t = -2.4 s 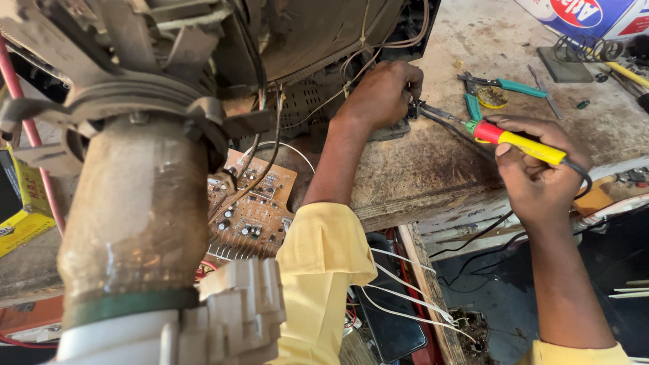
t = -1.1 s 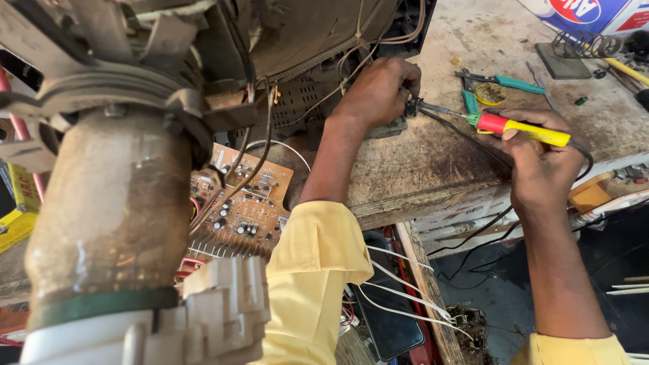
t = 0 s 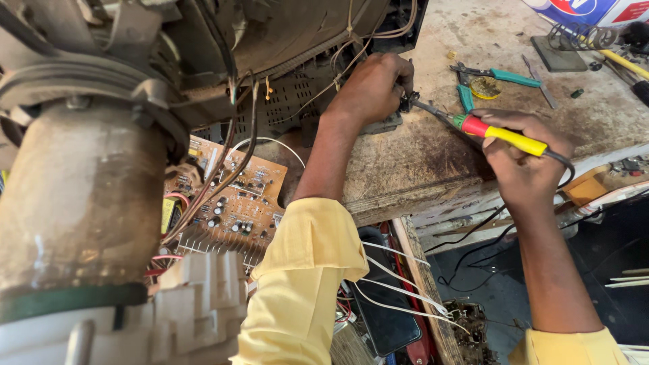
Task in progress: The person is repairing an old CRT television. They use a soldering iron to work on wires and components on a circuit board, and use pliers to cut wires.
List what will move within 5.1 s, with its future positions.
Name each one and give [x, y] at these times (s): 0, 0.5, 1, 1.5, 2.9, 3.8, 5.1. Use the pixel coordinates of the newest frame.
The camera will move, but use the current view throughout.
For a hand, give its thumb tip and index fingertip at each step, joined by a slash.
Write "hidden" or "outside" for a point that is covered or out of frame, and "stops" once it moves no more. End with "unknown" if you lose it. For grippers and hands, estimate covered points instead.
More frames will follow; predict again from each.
yellow and red soldering iron: [485, 130] [476, 136] [472, 139] [474, 140] [471, 139] [475, 140] [479, 140]
right hand: [492, 140]/[490, 127] [485, 146]/[481, 135] [480, 147]/[477, 139] [481, 147]/[475, 137] [481, 150]/[476, 136] stops

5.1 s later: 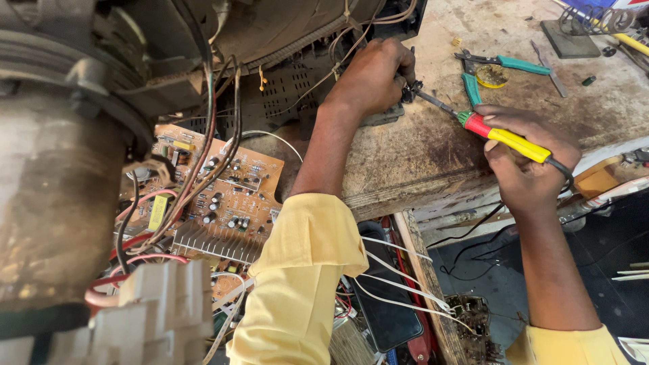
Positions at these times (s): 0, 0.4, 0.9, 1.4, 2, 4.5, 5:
yellow and red soldering iron: [488, 130] [618, 100] outside outside outside hidden hidden
left hand: [395, 82]/[406, 78] [401, 81]/[408, 68] [403, 79]/[413, 71] [404, 81]/[411, 74] [405, 73]/[411, 64] [500, 151]/[484, 106] unknown
right hand: [490, 137]/[489, 125] [629, 109]/[638, 93] outside [448, 91]/[455, 52] [414, 98]/[417, 72] [432, 106]/[444, 99] [403, 111]/[412, 103]

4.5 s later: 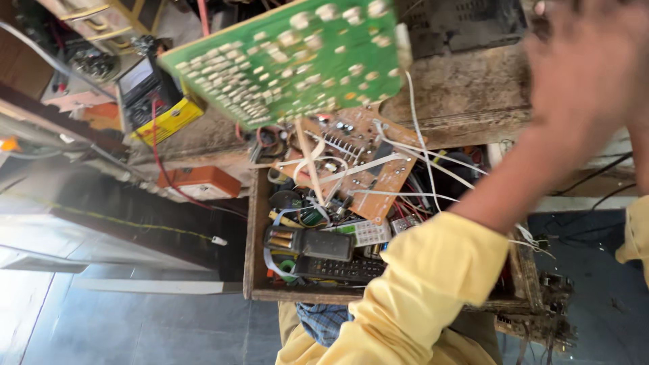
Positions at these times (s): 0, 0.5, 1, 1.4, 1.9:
right hand: [549, 37]/[567, 29] [510, 46]/[523, 37] unknown

